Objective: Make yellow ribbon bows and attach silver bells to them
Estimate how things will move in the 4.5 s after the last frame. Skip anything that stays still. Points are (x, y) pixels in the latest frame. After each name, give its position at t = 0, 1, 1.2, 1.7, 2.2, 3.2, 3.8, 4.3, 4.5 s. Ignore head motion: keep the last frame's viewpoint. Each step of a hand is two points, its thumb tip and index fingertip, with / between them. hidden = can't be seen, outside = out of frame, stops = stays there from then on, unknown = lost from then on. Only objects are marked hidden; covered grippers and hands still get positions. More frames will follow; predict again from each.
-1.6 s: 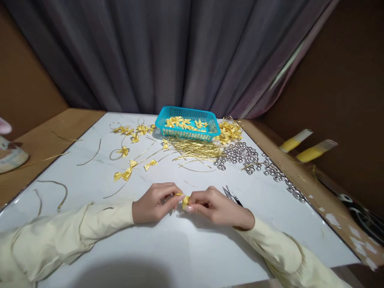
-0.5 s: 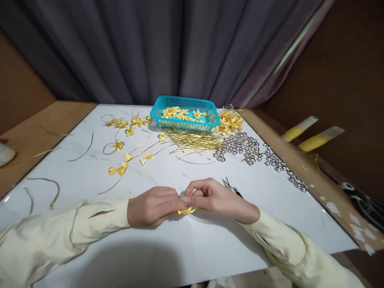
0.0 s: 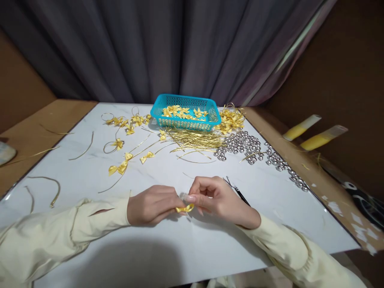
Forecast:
yellow ribbon bow with gold tie: (185, 209) (184, 199) (184, 200) (182, 198) (181, 191) (182, 191) (182, 193) (184, 198) (185, 201)
left hand: (179, 208)/(187, 212) (185, 194)/(182, 202) (185, 195)/(182, 203) (183, 191)/(178, 200) (182, 191)/(178, 203) (186, 193)/(182, 200) (187, 195)/(180, 204) (188, 200)/(187, 212) (187, 202)/(187, 219)
right hand: (184, 201)/(196, 204) (188, 185)/(198, 193) (188, 189)/(195, 194) (188, 196)/(190, 207) (191, 190)/(195, 203) (196, 191)/(193, 202) (190, 192)/(192, 203) (189, 194)/(196, 205) (188, 197)/(196, 207)

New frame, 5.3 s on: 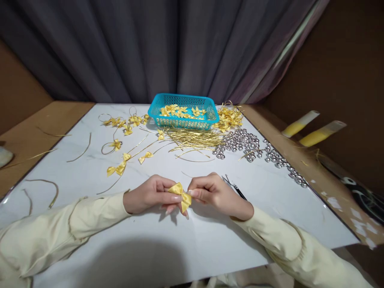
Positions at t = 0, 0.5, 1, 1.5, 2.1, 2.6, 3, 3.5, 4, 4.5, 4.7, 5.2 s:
yellow ribbon bow with gold tie: (182, 196) (181, 196) (181, 200) (182, 204) (180, 184) (181, 190) (181, 183) (178, 193) (177, 195) (181, 205) stops
left hand: (184, 199)/(183, 210) (183, 198)/(181, 208) (182, 203)/(180, 212) (182, 207)/(180, 212) (183, 189)/(182, 195) (182, 195)/(186, 197) (180, 187)/(183, 188) (173, 190)/(185, 194) (178, 199)/(185, 195) (176, 204)/(188, 207) (178, 204)/(187, 208) (181, 205)/(187, 207)
right hand: (188, 192)/(194, 203) (188, 192)/(195, 205) (185, 194)/(194, 205) (186, 198)/(193, 208) (190, 190)/(191, 191) (190, 195)/(186, 203) (188, 177)/(194, 195) (187, 185)/(193, 203) (187, 189)/(187, 204) (184, 196)/(197, 211) (185, 195)/(198, 206) (186, 192)/(198, 203)

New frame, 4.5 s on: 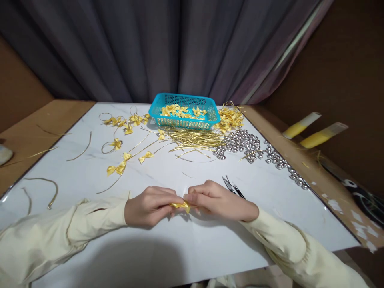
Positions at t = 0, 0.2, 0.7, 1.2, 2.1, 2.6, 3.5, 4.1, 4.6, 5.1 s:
left hand: (177, 205)/(189, 209) (178, 205)/(188, 210) (182, 207)/(188, 208) (180, 206)/(185, 210) (177, 204)/(184, 214) (178, 205)/(184, 213) (181, 208)/(187, 216) (180, 209)/(183, 221) (180, 210)/(185, 217) (180, 206)/(184, 213)
right hand: (185, 197)/(198, 213) (186, 196)/(199, 208) (186, 193)/(199, 204) (186, 195)/(195, 209) (190, 204)/(196, 218) (187, 201)/(194, 217) (186, 204)/(200, 219) (183, 202)/(200, 216) (180, 201)/(192, 217) (181, 196)/(195, 212)

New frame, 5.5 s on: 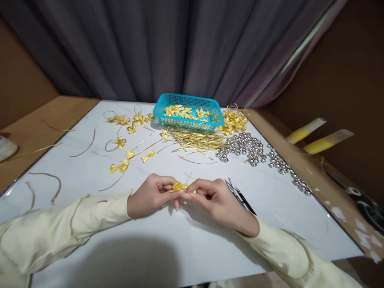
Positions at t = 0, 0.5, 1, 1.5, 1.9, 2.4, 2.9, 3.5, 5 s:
yellow ribbon bow with gold tie: (181, 187) (183, 193) (184, 199) (184, 204) (178, 205) (177, 205) (178, 206) (178, 209) (180, 199)
left hand: (187, 194)/(178, 204) (188, 198)/(184, 205) (190, 203)/(186, 212) (188, 209)/(184, 215) (180, 211)/(175, 213) (176, 209)/(175, 214) (179, 211)/(172, 215) (180, 215)/(173, 217) (179, 202)/(180, 212)
right hand: (183, 195)/(187, 203) (184, 201)/(184, 211) (186, 179)/(193, 196) (185, 187)/(196, 200) (186, 197)/(190, 207) (185, 203)/(187, 213) (181, 201)/(194, 211) (181, 205)/(193, 216) (193, 209)/(186, 209)

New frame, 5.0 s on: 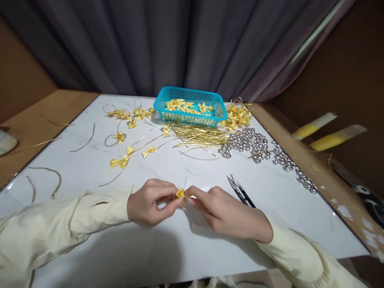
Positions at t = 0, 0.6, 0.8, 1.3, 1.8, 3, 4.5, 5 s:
yellow ribbon bow with gold tie: (181, 195) (184, 204) (183, 201) (182, 202) (182, 204) (183, 199) (180, 198) (180, 202)
left hand: (179, 199)/(180, 208) (182, 202)/(180, 216) (181, 200)/(178, 216) (181, 197)/(175, 215) (183, 199)/(180, 214) (185, 203)/(180, 214) (180, 201)/(173, 212) (182, 205)/(175, 212)
right hand: (194, 205)/(187, 206) (193, 201)/(203, 217) (187, 208)/(191, 212) (191, 208)/(181, 213) (190, 209)/(187, 220) (193, 202)/(190, 201) (196, 211)/(195, 223) (199, 213)/(198, 225)

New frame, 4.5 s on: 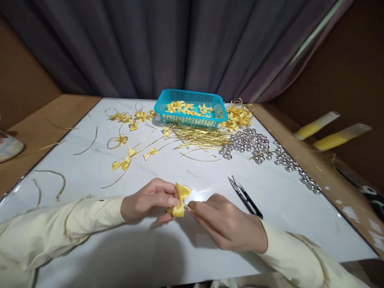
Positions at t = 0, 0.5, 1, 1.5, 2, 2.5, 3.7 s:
yellow ribbon bow with gold tie: (180, 200) (181, 203) (182, 202) (181, 205) (179, 211) (184, 200) (181, 210)
left hand: (180, 203)/(173, 214) (182, 206)/(175, 213) (185, 205)/(177, 214) (182, 209)/(173, 219) (184, 216)/(170, 222) (186, 203)/(179, 212) (180, 213)/(179, 220)
right hand: (196, 212)/(195, 224) (200, 215)/(198, 227) (200, 213)/(196, 222) (198, 214)/(192, 221) (197, 216)/(190, 223) (202, 212)/(197, 223) (203, 219)/(197, 232)

